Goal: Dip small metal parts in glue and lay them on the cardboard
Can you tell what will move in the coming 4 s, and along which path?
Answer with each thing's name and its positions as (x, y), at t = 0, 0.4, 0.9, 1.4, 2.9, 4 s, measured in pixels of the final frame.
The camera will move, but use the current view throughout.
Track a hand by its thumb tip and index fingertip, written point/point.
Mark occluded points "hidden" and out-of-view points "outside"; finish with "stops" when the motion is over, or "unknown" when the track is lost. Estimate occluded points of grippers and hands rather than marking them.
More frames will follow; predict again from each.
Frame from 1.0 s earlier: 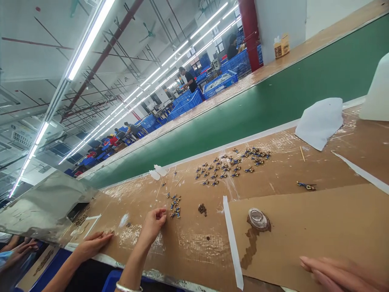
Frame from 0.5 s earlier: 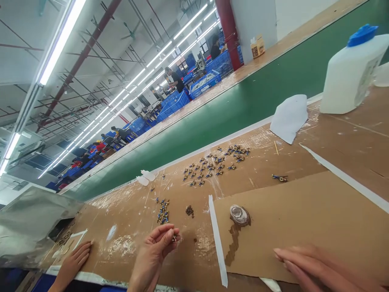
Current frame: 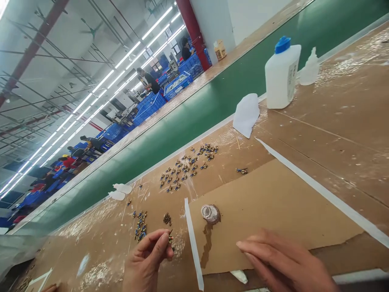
small metal part: (170, 234) (196, 212) (204, 205) (206, 204) (158, 259) (159, 259)
left hand: (169, 236)/(167, 232) (196, 217)/(193, 215) (205, 208)/(201, 206) (207, 207)/(202, 207) (157, 263)/(151, 262) (157, 263)/(153, 260)
right hand: (257, 255)/(240, 247) (258, 254)/(242, 246) (260, 251)/(247, 245) (261, 249)/(247, 245) (176, 277)/(177, 275) (178, 280)/(179, 273)

